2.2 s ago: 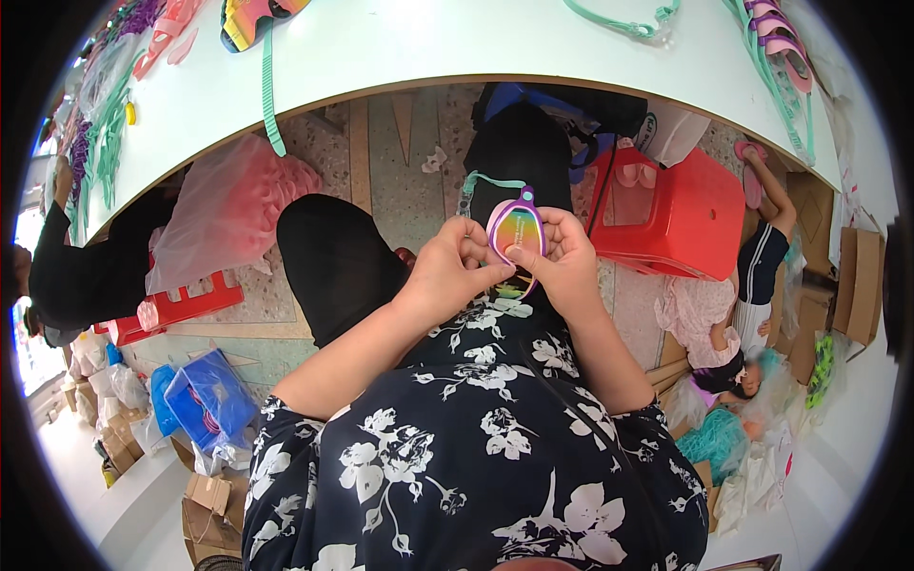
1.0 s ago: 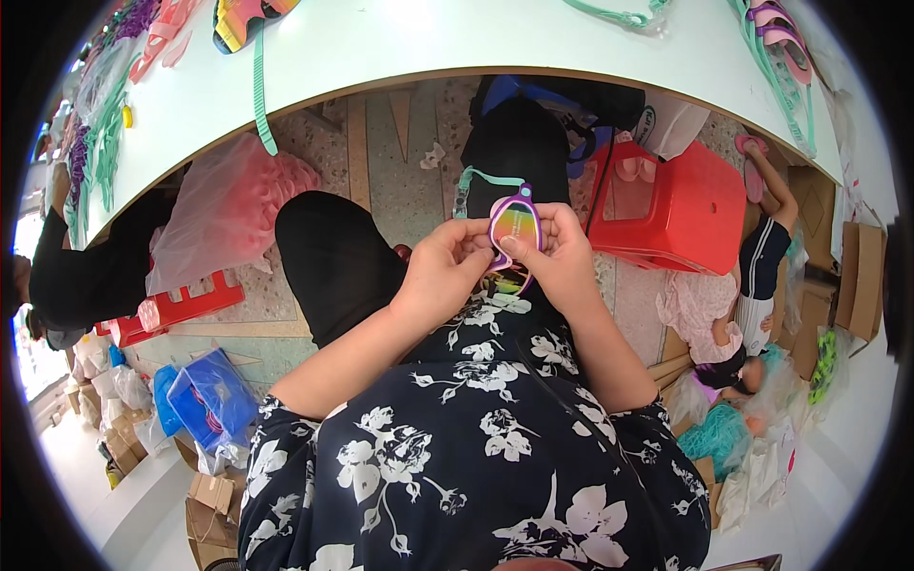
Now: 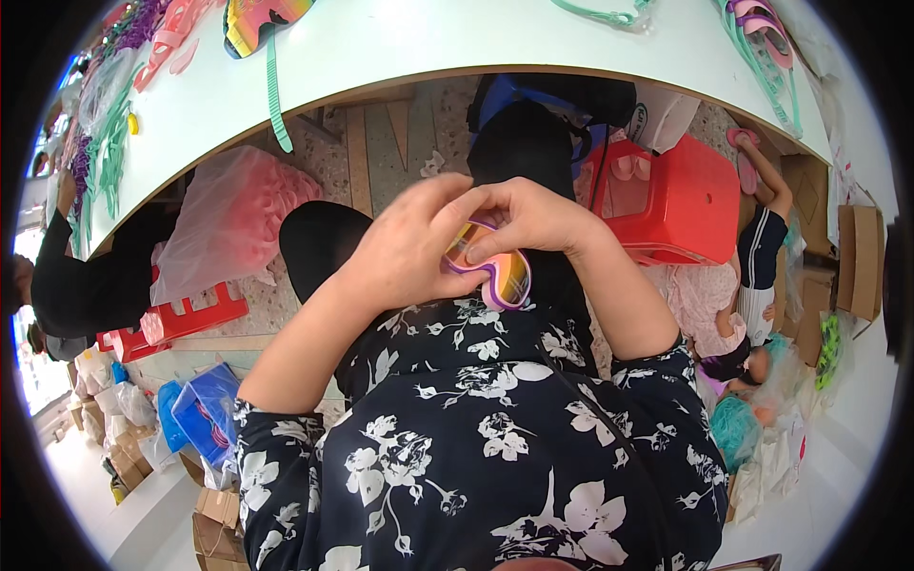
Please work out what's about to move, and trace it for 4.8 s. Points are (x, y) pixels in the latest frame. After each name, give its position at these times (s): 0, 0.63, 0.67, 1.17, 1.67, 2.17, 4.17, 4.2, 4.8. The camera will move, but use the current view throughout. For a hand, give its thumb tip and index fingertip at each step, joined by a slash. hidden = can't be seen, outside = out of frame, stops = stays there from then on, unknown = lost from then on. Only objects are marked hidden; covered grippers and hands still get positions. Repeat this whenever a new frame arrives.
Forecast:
purple and pink swim goggles with green strap: (488, 263) (479, 244) (479, 245) (501, 262) (507, 271) (505, 260) (512, 276) (512, 276) (504, 254)
left hand: (481, 263)/(486, 197) (478, 251)/(459, 226) (477, 253)/(459, 227) (495, 281)/(480, 233) (491, 304)/(487, 284) (493, 286)/(478, 234) (497, 288)/(501, 255) (498, 287)/(500, 256) (493, 255)/(489, 233)
right hand: (474, 251)/(463, 223) (502, 266)/(506, 249) (502, 268)/(506, 249) (512, 283)/(517, 241) (512, 290)/(514, 261) (515, 278)/(521, 243) (511, 280)/(501, 262) (510, 279)/(500, 262) (500, 284)/(505, 239)

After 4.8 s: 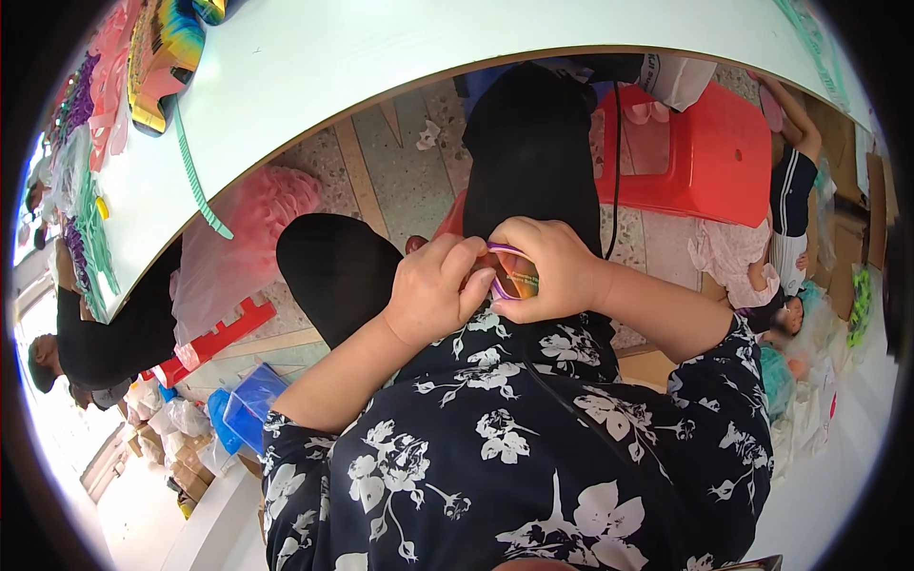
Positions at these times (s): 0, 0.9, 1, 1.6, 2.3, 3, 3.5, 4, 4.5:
purple and pink swim goggles with green strap: (501, 271) (498, 278) (495, 285) (496, 282) (488, 263) (538, 249) hidden hidden hidden
left hand: (489, 273)/(481, 250) (486, 312)/(475, 250) (482, 322)/(474, 254) (487, 313)/(472, 256) (472, 280)/(465, 236) (459, 271)/(437, 179) (463, 236)/(459, 202) (474, 238)/(471, 211) (471, 240)/(471, 217)
right hand: (500, 306)/(502, 252) (515, 318)/(506, 257) (517, 322)/(508, 259) (508, 305)/(505, 252) (501, 281)/(500, 235) (609, 184)/(591, 163) unknown

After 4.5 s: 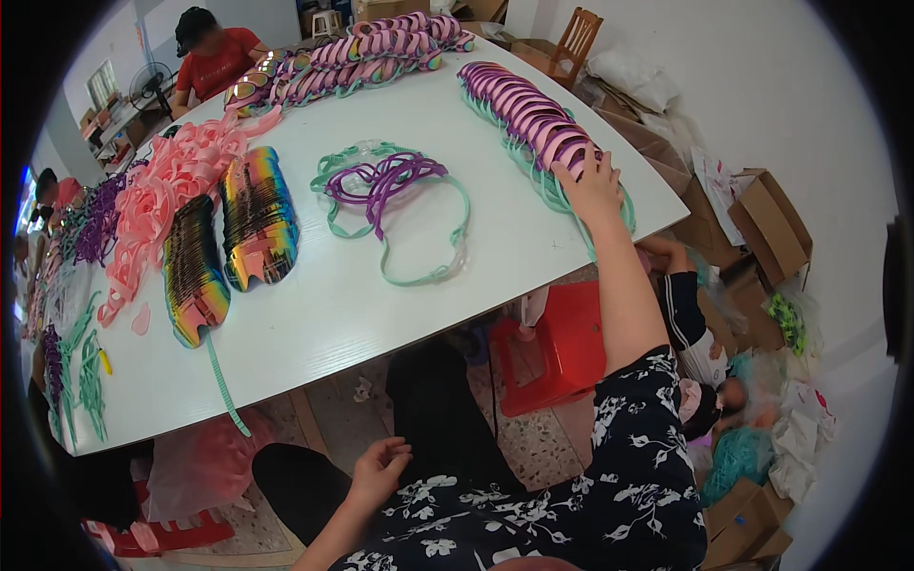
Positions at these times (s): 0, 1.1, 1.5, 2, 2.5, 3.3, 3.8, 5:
rainbow mirrored goggle lens: (260, 264) (260, 264) (254, 261) (250, 266) (252, 266) (324, 484) (334, 482) (338, 486)
pink silicone goggle gasket: hidden hidden hidden hidden (120, 215) (281, 477) (309, 490) (326, 491)
left hand: (404, 457)/(401, 443) (404, 465)/(399, 450) (295, 471)/(288, 466) (152, 279)/(149, 268) (118, 236)/(116, 233) (266, 478)/(275, 471) (287, 483)/(297, 476) (306, 493)/(309, 477)
right hand: (553, 168)/(592, 145) (321, 254)/(312, 230) (272, 268)/(258, 242) (271, 274)/(261, 243) (273, 277)/(261, 245) (349, 486)/(328, 464) (359, 486)/(343, 464) (364, 490)/(347, 468)

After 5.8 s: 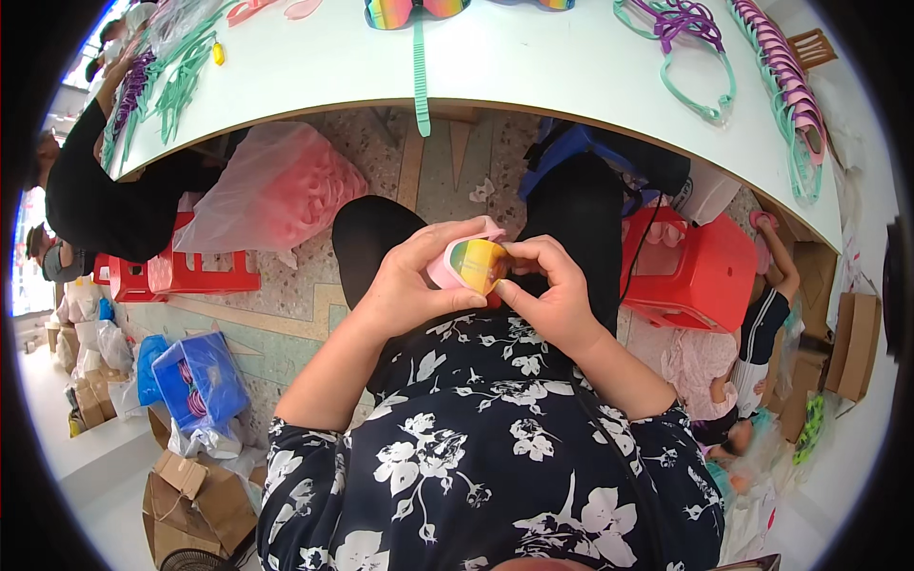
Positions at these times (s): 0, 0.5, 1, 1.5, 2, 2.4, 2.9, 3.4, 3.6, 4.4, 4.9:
rainbow mirrored goggle lens: (483, 266) (480, 273) (485, 288) (481, 284) (474, 280) (470, 280) (495, 283) (486, 281) (487, 281) (486, 265) (485, 255)
pink silicone goggle gasket: (460, 261) (460, 271) (479, 285) (480, 286) (478, 292) (475, 292) (490, 288) (487, 289) (485, 289) (491, 278) (491, 269)
left hand: (485, 301)/(480, 230) (485, 312)/(487, 244) (472, 332)/(480, 260) (466, 310)/(471, 247) (466, 314)/(467, 246) (461, 311)/(459, 245) (490, 308)/(480, 255) (470, 290)/(464, 254) (473, 290)/(468, 255) (465, 268)/(459, 246) (470, 259)/(458, 237)
right hand: (502, 286)/(505, 250) (501, 295)/(502, 258) (522, 284)/(504, 263) (513, 289)/(505, 263) (499, 332)/(503, 269) (499, 322)/(500, 269) (523, 278)/(499, 251) (548, 275)/(516, 261) (530, 260)/(505, 252) (558, 272)/(535, 256) (560, 266)/(533, 245)

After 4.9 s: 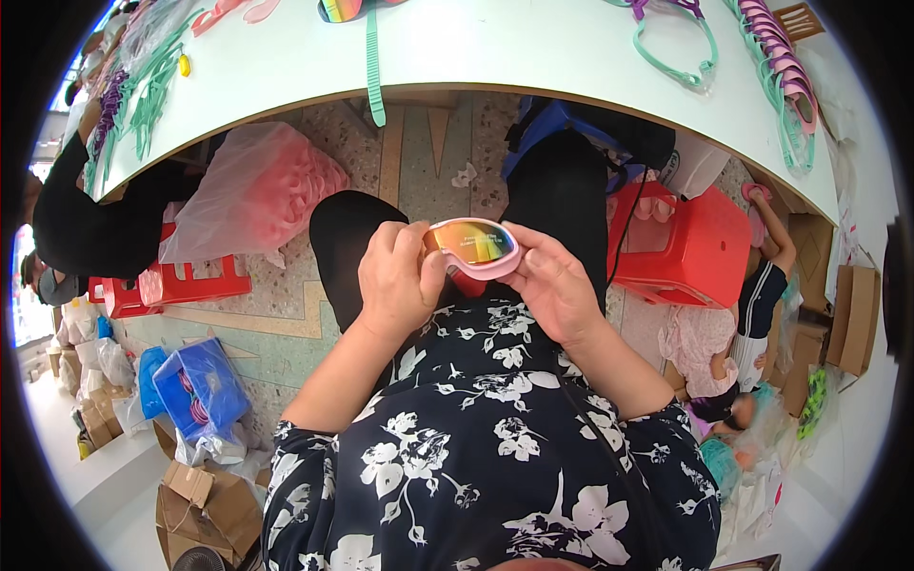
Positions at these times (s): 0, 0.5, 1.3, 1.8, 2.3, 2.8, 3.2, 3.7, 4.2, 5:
rainbow mirrored goggle lens: (456, 243) (462, 227) (461, 210) (485, 232) (494, 239) (496, 240) (493, 235) (500, 263) (496, 271) (486, 271)
pink silicone goggle gasket: (463, 257) (469, 240) (468, 222) (489, 244) (500, 252) (503, 253) (497, 249) (502, 276) (493, 279) (487, 278)
left hand: (439, 248)/(427, 226) (456, 244)/(431, 216) (466, 232)/(439, 216) (489, 256)/(462, 229) (500, 267)/(465, 231) (517, 272)/(471, 236) (503, 261)/(471, 225) (492, 276)/(480, 251) (495, 297)/(481, 255) (484, 287)/(473, 248)
right hand: (535, 249)/(505, 229) (521, 257)/(511, 213) (492, 286)/(502, 216) (523, 244)/(502, 232) (499, 257)/(498, 230) (500, 255)/(499, 235) (516, 248)/(495, 243) (525, 309)/(515, 241) (501, 282)/(511, 252) (493, 287)/(507, 253)

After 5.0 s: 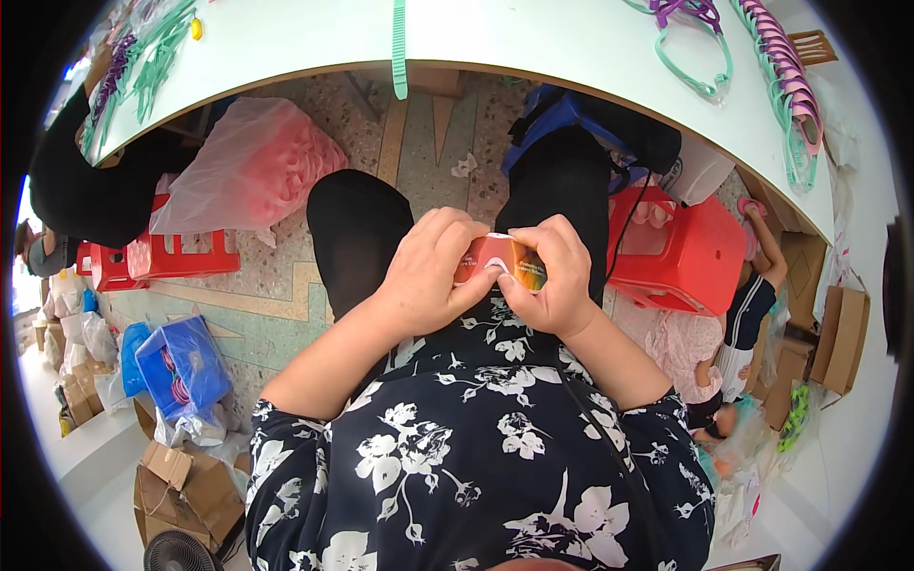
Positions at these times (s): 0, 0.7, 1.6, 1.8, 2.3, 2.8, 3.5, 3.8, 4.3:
rainbow mirrored goggle lens: (496, 256) (496, 259) (525, 258) (517, 257) (529, 190) (493, 199) (505, 209) (486, 207) (489, 209)
pink silicone goggle gasket: (496, 263) (497, 263) (518, 262) (508, 259) (524, 204) (479, 209) (488, 215) (475, 211) (478, 214)
left hand: (491, 272)/(484, 232) (489, 273)/(489, 241) (504, 238)/(493, 232) (498, 225)/(491, 224) (472, 216)/(469, 193) (512, 216)/(516, 202) (504, 240)/(506, 225) (502, 227)/(504, 213) (505, 229)/(504, 216)
right hand: (501, 273)/(518, 239) (504, 264)/(515, 242) (507, 273)/(517, 234) (503, 271)/(515, 233) (540, 217)/(547, 195) (497, 253)/(518, 206) (508, 223)/(512, 186) (696, 118)/(687, 118) (659, 6)/(662, 15)

